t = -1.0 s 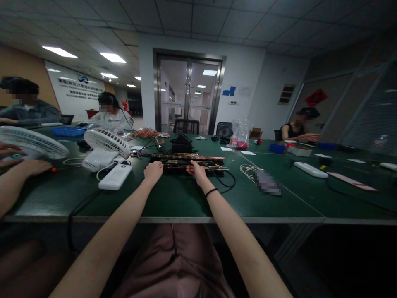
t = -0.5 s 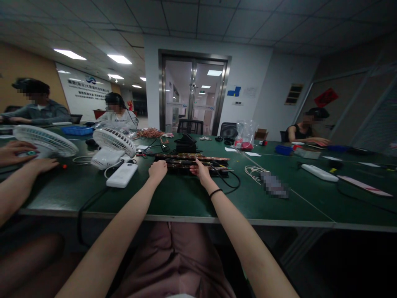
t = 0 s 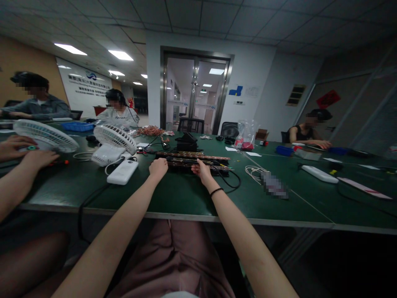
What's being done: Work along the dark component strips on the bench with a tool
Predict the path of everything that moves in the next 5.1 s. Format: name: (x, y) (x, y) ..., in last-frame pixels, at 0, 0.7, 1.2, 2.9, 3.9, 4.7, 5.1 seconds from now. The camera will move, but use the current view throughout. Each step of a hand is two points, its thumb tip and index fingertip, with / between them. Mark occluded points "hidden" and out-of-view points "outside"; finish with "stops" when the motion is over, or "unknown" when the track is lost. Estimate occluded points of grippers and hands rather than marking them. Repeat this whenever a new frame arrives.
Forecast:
long dark component strip: (189, 166) (190, 168) (190, 168) (190, 169) (190, 168) (193, 169) (199, 169)
left hand: (165, 163)/(167, 166) (172, 164)/(169, 170) (173, 164)/(170, 171) (171, 164)/(169, 171) (148, 159)/(144, 160) (152, 157)/(148, 163) (156, 159)/(152, 165)
right hand: (197, 160)/(195, 162) (197, 160)/(196, 163) (197, 160)/(195, 164) (206, 154)/(204, 157) (198, 155)/(195, 157) (201, 154)/(198, 157) (206, 151)/(202, 156)

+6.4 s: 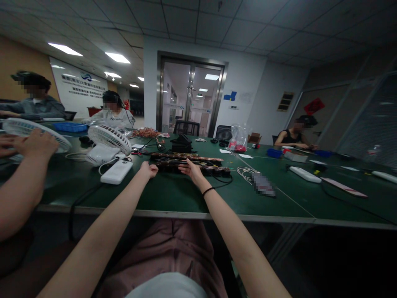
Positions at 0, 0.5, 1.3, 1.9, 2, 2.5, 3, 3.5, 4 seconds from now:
left hand: (149, 163)/(147, 165) (149, 163)/(147, 165) (144, 163)/(144, 162) (146, 165)/(147, 161) (146, 165)/(147, 161) (147, 164)/(146, 162) (144, 164)/(144, 161) (144, 158)/(141, 158) (145, 151)/(138, 159)

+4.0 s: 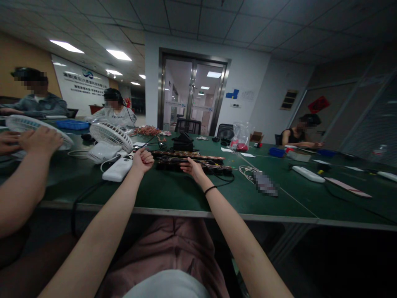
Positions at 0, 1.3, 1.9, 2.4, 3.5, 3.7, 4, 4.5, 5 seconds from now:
left hand: (146, 149)/(139, 157) (145, 148)/(137, 159) (146, 147)/(140, 156) (151, 151)/(147, 149) (150, 151)/(145, 150) (150, 150)/(145, 150) (147, 148)/(143, 149) (141, 149)/(136, 153) (142, 148)/(137, 153)

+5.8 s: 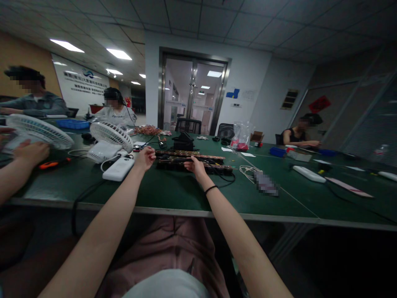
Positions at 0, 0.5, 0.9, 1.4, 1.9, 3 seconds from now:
left hand: (153, 152)/(149, 149) (167, 160)/(164, 156) stops

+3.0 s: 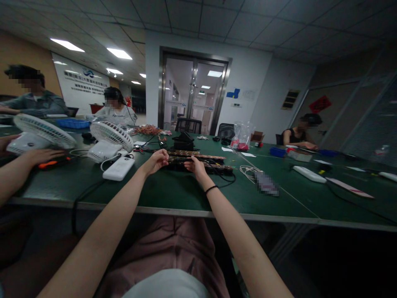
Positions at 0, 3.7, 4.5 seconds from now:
left hand: (167, 159)/(165, 155) (154, 157)/(149, 159) (146, 153)/(148, 161)

